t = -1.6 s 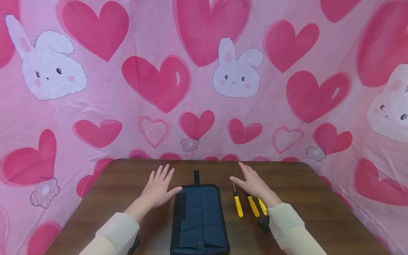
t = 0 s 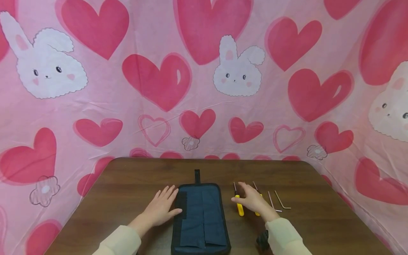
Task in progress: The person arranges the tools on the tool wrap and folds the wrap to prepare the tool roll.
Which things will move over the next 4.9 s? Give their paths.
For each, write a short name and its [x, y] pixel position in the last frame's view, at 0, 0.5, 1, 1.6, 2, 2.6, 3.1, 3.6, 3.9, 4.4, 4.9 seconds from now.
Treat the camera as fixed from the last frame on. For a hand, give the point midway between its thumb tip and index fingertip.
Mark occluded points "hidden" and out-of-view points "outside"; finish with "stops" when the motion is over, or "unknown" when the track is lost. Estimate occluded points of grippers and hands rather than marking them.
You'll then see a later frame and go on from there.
yellow-handled screwdriver: [238, 201] [238, 201] [239, 200] [238, 198] [236, 190] [227, 184] [215, 184] [209, 187] [206, 190] stops
right hand: [236, 193] [236, 198] [237, 201] [239, 200] [237, 194] [229, 187] [217, 187] [211, 190] [209, 192] stops

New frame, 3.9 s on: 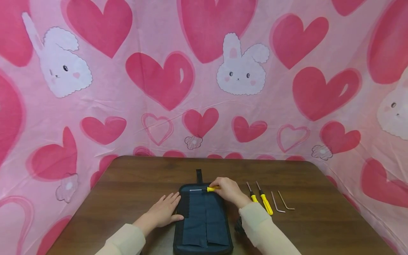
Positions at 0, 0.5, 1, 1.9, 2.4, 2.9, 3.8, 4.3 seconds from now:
yellow-handled screwdriver: [208, 189] [208, 190] [206, 191] [201, 193] stops
right hand: [212, 191] [211, 193] [209, 193] [205, 195] [206, 194] [212, 189] [244, 185] [253, 193]

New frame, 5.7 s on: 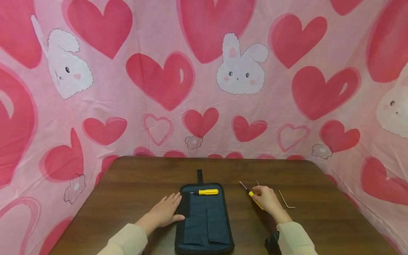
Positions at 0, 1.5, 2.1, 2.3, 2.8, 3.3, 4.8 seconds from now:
yellow-handled screwdriver: [252, 196] [226, 187] [216, 191] [215, 192] [211, 195] [209, 196] [202, 195]
right hand: [253, 196] [226, 189] [217, 193] [215, 194] [210, 198] [209, 198] [201, 197]

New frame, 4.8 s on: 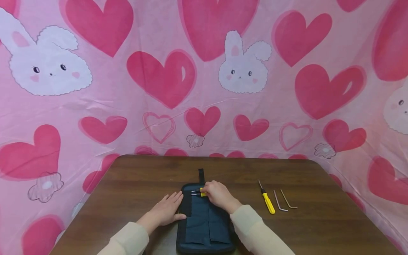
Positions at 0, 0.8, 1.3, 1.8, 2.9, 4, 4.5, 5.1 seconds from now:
right hand: [202, 196] [201, 195] [207, 188] [222, 178] [256, 182] [264, 198] [265, 199] [264, 193]

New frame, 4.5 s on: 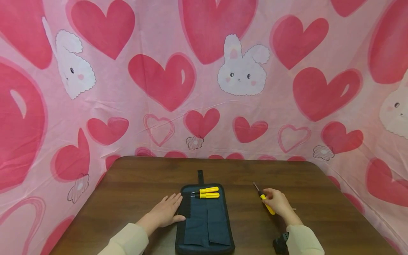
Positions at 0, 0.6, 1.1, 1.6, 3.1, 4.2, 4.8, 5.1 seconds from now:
yellow-handled screwdriver: [264, 198] [262, 191] [260, 183] [258, 177] [241, 172] [232, 173] [226, 175] [223, 178]
right hand: [265, 199] [264, 193] [262, 185] [259, 177] [241, 173] [231, 174] [224, 177] [221, 179]

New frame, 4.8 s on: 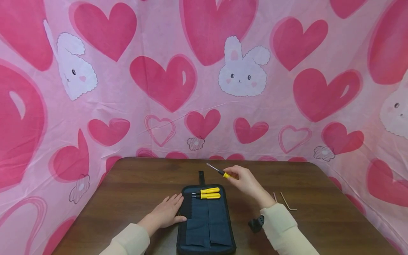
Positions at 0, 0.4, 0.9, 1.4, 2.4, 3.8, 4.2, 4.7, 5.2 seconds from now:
yellow-handled screwdriver: [227, 176] [224, 178] [219, 182] [216, 188] [214, 196] [214, 202] [214, 203] [212, 204] [210, 204]
right hand: [225, 177] [222, 180] [216, 185] [213, 190] [213, 199] [213, 204] [212, 205] [211, 206] [208, 206]

